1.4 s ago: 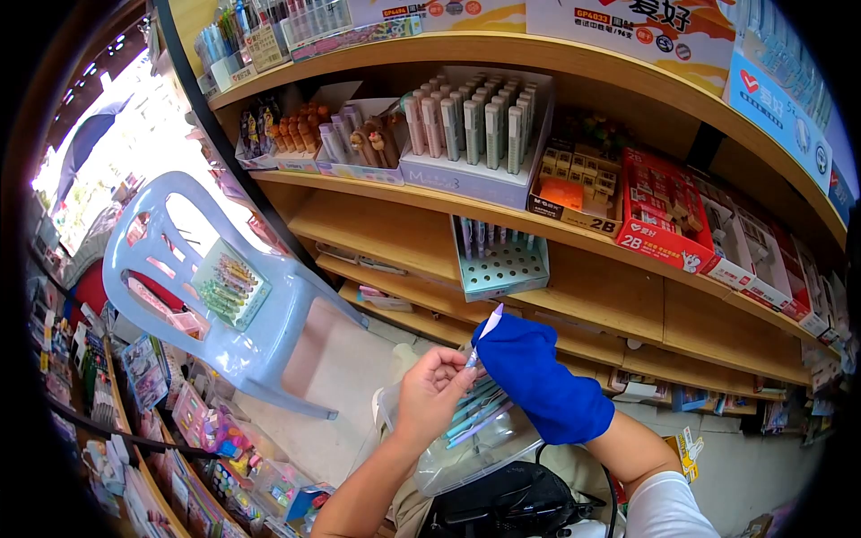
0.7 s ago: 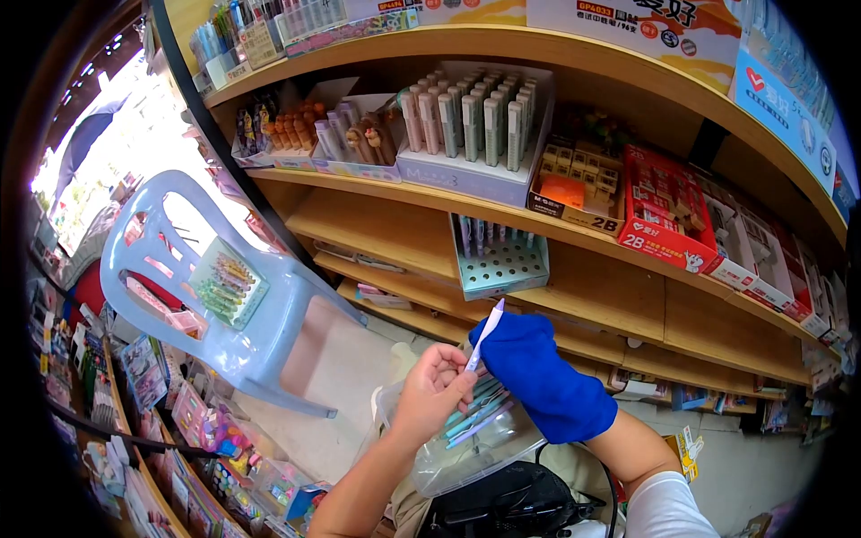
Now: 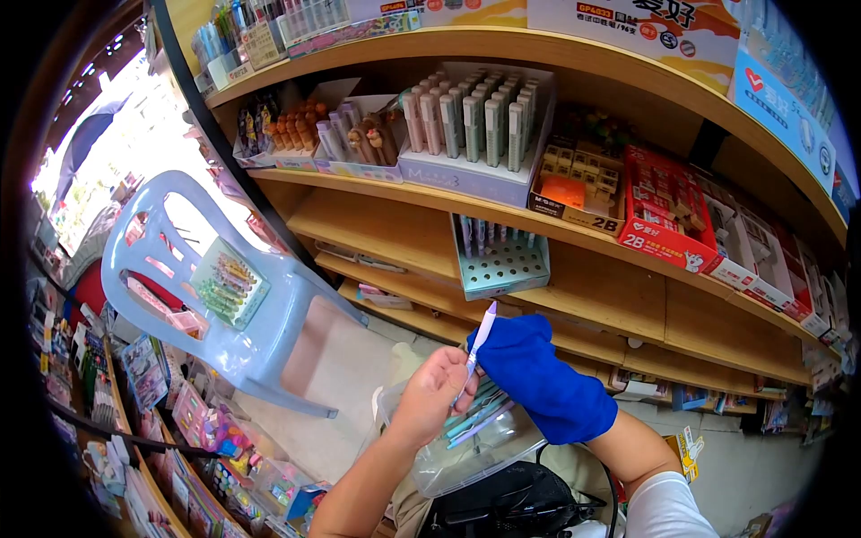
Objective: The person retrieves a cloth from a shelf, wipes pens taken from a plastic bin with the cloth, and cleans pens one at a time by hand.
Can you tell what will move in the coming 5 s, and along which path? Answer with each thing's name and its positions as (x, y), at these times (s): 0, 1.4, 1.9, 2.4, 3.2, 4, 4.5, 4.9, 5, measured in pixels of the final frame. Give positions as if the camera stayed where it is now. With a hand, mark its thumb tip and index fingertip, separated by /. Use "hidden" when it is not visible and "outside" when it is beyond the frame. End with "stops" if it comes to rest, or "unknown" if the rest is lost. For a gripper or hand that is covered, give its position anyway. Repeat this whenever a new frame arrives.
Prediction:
pale lavender pen: (475, 350) (476, 349) (476, 358) (479, 348) (478, 354) (471, 356) (463, 353) stops
left hand: (462, 360)/(470, 371) (473, 372)/(462, 366) (473, 371)/(474, 372) (474, 372)/(467, 367) (479, 375)/(475, 369) (465, 369)/(481, 376) (455, 362)/(470, 365) stops

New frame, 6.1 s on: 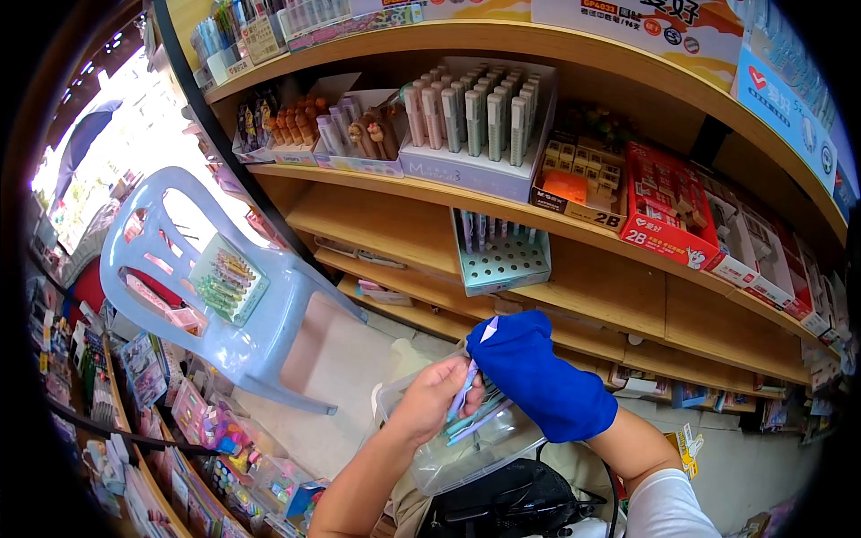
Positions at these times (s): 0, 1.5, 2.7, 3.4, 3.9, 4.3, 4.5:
pale lavender pen: (471, 370) (460, 368) (466, 366) (455, 361) (455, 359) (442, 358) (449, 362)
left hand: (467, 364)/(476, 380) (452, 357)/(466, 381) (461, 365)/(462, 369) (452, 357)/(462, 372) (448, 353)/(463, 368) (435, 346)/(462, 359) (443, 352)/(468, 362)
right hand: (476, 346)/(484, 358) (474, 343)/(477, 349) (477, 356)/(479, 359) (480, 345)/(480, 344) (485, 340)/(481, 340) (484, 345)/(493, 349) (485, 345)/(494, 349)

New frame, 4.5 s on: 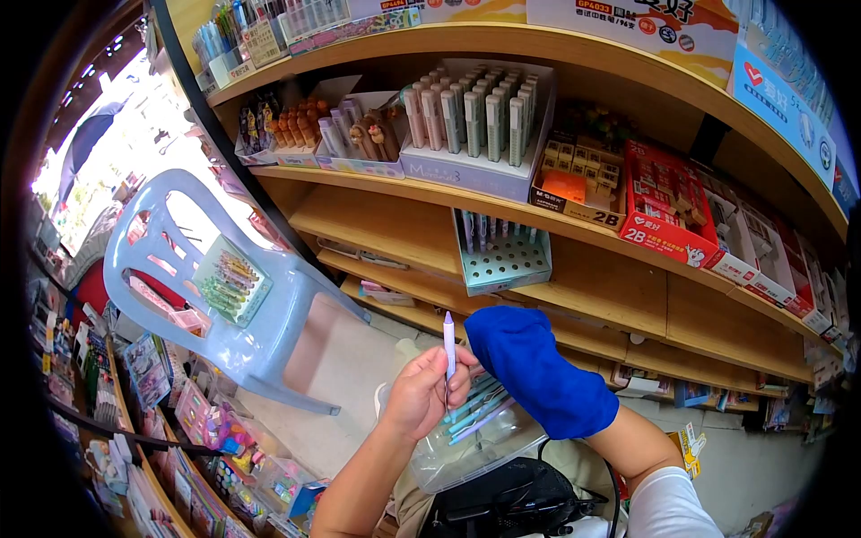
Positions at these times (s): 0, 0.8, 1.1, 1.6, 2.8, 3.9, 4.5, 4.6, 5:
blue cloth: (540, 371) (545, 366) (553, 365) (555, 371) (563, 365) (555, 367) stops
pale lavender pen: (449, 360) (455, 367) (471, 365) hidden hidden hidden (453, 248) (453, 268) (437, 300)
left hand: (444, 350)/(468, 360) (459, 355)/(469, 358) (474, 375)/(472, 373) (470, 329)/(470, 323) (494, 259)/(487, 250) (485, 244)/(477, 234) (456, 248)/(453, 246) (449, 265)/(448, 261) (428, 293)/(430, 290)
right hand: (485, 344)/(494, 347) (493, 334)/(494, 331) (502, 333)/(501, 327) (506, 343)/(508, 339) (510, 344)/(515, 343) (503, 338)/(505, 344) (510, 329)/(509, 331) (506, 322)/(505, 327) (501, 323)/(498, 334)

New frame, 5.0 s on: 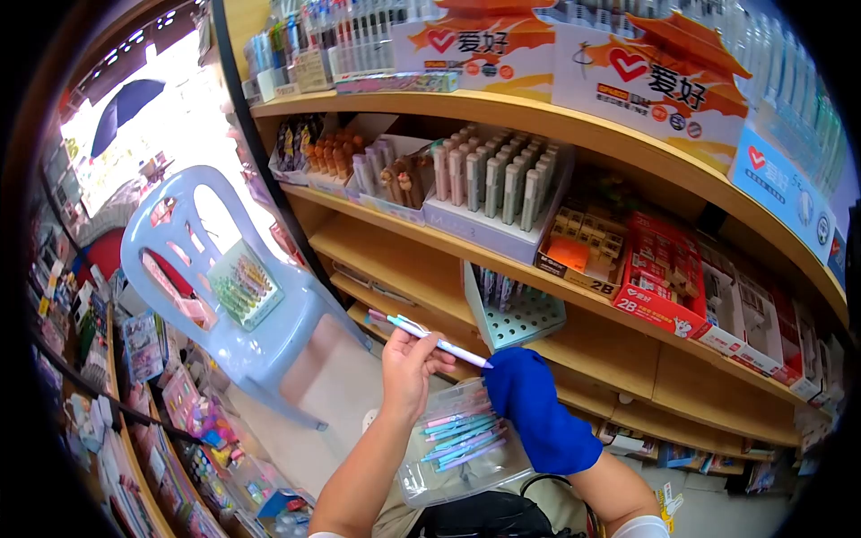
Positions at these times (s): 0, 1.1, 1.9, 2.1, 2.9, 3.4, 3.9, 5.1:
blue cloth: (540, 412) (523, 417) (541, 407) (567, 385) (546, 396) (517, 418) (512, 409) (519, 412)
pale lavender pen: (439, 342) (448, 358) (444, 356) (443, 354) (441, 358) (443, 356) (456, 362) (453, 356)
left hand: (432, 334)/(433, 332) (453, 351)/(450, 347) (446, 348)/(443, 347) (445, 346)/(441, 348) (441, 348)/(439, 347) (452, 357)/(448, 356) (457, 356)/(456, 354) (464, 359)/(465, 356)
right hand: (494, 370)/(489, 380) (468, 386)/(468, 392) (495, 386)/(495, 379) (534, 367)/(529, 356) (508, 384)/(497, 377) (469, 392)/(469, 391) (465, 393)/(465, 395) (462, 386)/(471, 391)

